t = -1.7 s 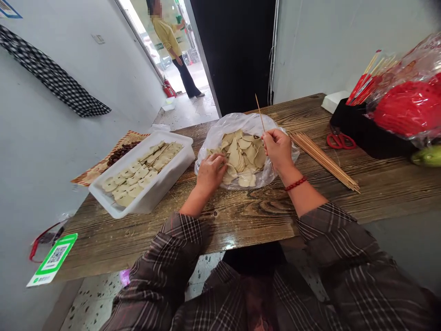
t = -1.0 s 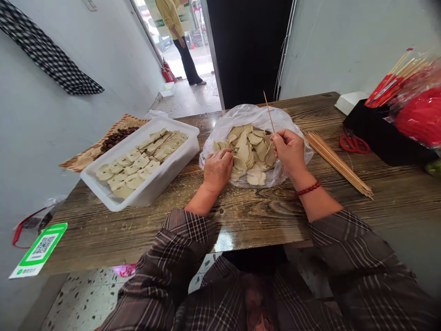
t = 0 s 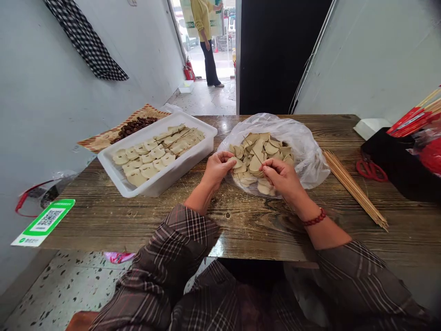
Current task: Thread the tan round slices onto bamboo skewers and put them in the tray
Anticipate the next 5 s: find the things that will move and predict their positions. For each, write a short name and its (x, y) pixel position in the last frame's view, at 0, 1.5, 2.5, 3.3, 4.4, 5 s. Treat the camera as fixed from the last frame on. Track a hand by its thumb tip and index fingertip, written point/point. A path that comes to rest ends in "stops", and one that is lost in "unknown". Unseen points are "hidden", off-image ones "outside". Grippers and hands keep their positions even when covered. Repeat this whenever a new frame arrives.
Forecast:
bamboo skewer: (265, 167) (250, 173) (251, 174) (252, 175) (268, 183) (253, 173)
tan round slice: (235, 162) (230, 149) (233, 153) (234, 154) (244, 155) (236, 151)
left hand: (238, 162)/(234, 157) (228, 152)/(226, 149) (230, 154)/(227, 152) (232, 154)/(229, 153) (240, 164)/(240, 160) (237, 151)/(237, 157)
right hand: (262, 167)/(259, 171) (253, 179)/(244, 173) (253, 178)/(245, 174) (253, 178)/(246, 175) (259, 167)/(255, 169) (251, 175)/(247, 178)

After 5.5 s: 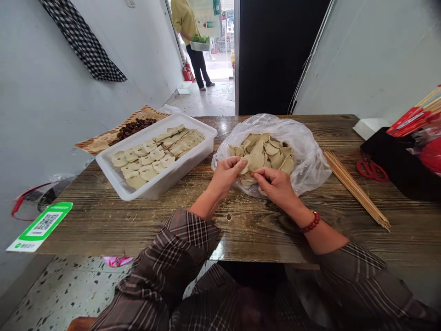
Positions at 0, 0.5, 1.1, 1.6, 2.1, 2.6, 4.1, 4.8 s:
bamboo skewer: (256, 174) (266, 167) (260, 170) (253, 176) stops
tan round slice: (248, 165) (257, 159) (252, 163) (244, 171) stops
tan round slice: hidden (239, 171) (224, 150) (219, 145) (220, 146) (220, 148) (226, 150) (228, 153)
left hand: (251, 160)/(244, 172) (243, 176)/(245, 169) (223, 146)/(224, 149) (218, 145)/(219, 145) (219, 149)/(219, 146) (223, 151)/(222, 147) (226, 151)/(221, 151) (226, 151)/(223, 151)
right hand: (254, 175)/(252, 180) (264, 166)/(260, 170) (259, 172)/(255, 175) (254, 178)/(252, 183) (254, 180)/(252, 184) (254, 180)/(251, 184) stops

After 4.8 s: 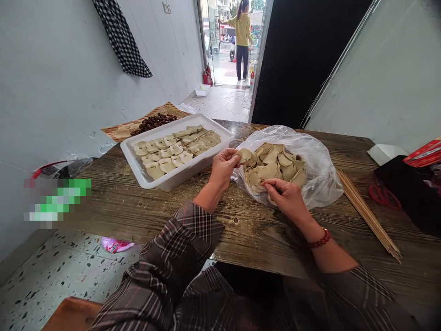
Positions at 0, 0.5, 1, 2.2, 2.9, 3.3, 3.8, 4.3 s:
bamboo skewer: (264, 182) (266, 181) (264, 180) (264, 178) (295, 162) (303, 158) (303, 157) (293, 163)
tan round slice: (256, 177) (257, 174) (257, 173) (257, 171) (291, 154) (301, 151) (303, 150) (290, 155)
tan round slice: (244, 156) (253, 159) (251, 157) (256, 158) (291, 144) (303, 142) (305, 140) (290, 146)
left hand: (243, 155)/(239, 155) (253, 159)/(247, 159) (255, 160)/(256, 157) (260, 162)/(258, 162) (265, 155)/(263, 154) (271, 167)/(278, 162) (266, 165)/(268, 167) (251, 161)/(249, 158)
right hand: (265, 185)/(260, 187) (267, 183)/(262, 185) (265, 183)/(260, 186) (268, 182)/(263, 185) (295, 165)/(287, 168) (303, 159)/(295, 164) (303, 159)/(296, 164) (294, 166)/(286, 169)

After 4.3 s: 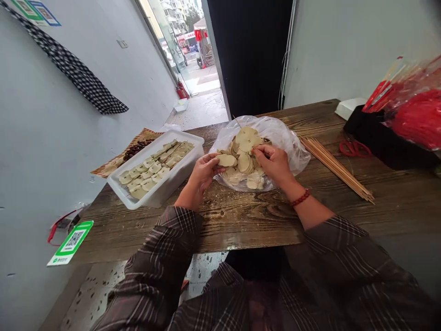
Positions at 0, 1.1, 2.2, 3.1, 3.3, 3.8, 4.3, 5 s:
bamboo skewer: (254, 149) (239, 177) stops
tan round slice: (249, 143) (232, 174) (232, 174) (231, 175) (231, 175) (231, 175) (231, 172) (229, 171)
tan round slice: (245, 136) (224, 169) stops
tan round slice: (227, 160) (203, 154) (203, 154) (202, 155) (204, 155) (206, 157) (210, 156) (211, 155)
left hand: (221, 159)/(219, 157) (200, 156)/(197, 154) (203, 157)/(200, 156) (200, 155)/(199, 156) (202, 156)/(201, 158) (205, 156)/(202, 158) (210, 158)/(206, 160) (213, 160)/(215, 157)
right hand: (254, 151)/(251, 156) (238, 178)/(239, 182) (238, 178)/(239, 183) (238, 179)/(237, 181) (238, 180)/(237, 182) (238, 179)/(237, 181) (238, 177)/(238, 181) (235, 175)/(236, 181)

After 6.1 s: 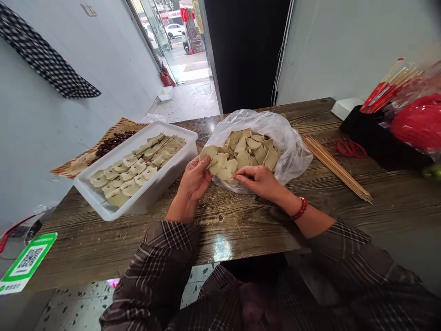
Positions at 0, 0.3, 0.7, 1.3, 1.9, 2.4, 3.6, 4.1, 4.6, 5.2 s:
bamboo skewer: (234, 175) (236, 171) (236, 170) (271, 134) (273, 128) (269, 135) (237, 176) stops
tan round slice: (227, 170) (228, 167) (230, 166) (270, 127) (273, 122) (268, 127) (232, 172) stops
tan round slice: (219, 165) (219, 161) (222, 162) (270, 116) (273, 113) (267, 119) (222, 167) stops
tan round slice: (209, 154) (207, 153) (213, 154) (266, 103) (270, 100) (262, 106) (211, 161) stops
left hand: (212, 155)/(214, 153) (212, 153)/(213, 154) (217, 155)/(217, 155) (238, 158)/(237, 153) (239, 151)/(240, 151) (237, 154)/(240, 156) (190, 150)/(185, 150) (186, 152)/(181, 152) (187, 152)/(182, 153) (194, 154)/(189, 155)
right hand: (236, 177)/(235, 182) (238, 174)/(237, 179) (237, 172)/(237, 179) (273, 136)/(267, 140) (275, 133)/(268, 140) (271, 138)/(263, 142) (240, 178)/(238, 182) stops

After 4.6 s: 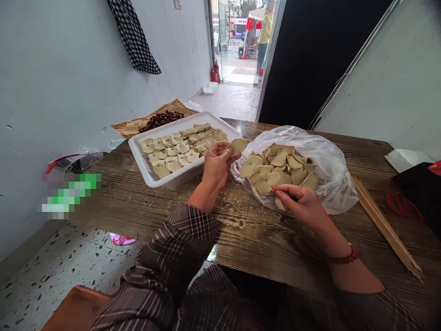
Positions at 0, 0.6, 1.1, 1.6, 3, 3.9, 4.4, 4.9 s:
tan round slice: (251, 166) (252, 165) (250, 166) (250, 166) (251, 163) (251, 164) (256, 159) (254, 160)
tan round slice: (238, 146) (243, 148) (240, 150) (241, 152) (246, 154) stops
left hand: (234, 147)/(229, 146) (241, 151)/(235, 150) (236, 150)/(231, 149) (238, 151)/(233, 151) (242, 147)/(245, 150) (252, 155)/(248, 152) (255, 156)/(257, 157) (258, 163)/(256, 160)

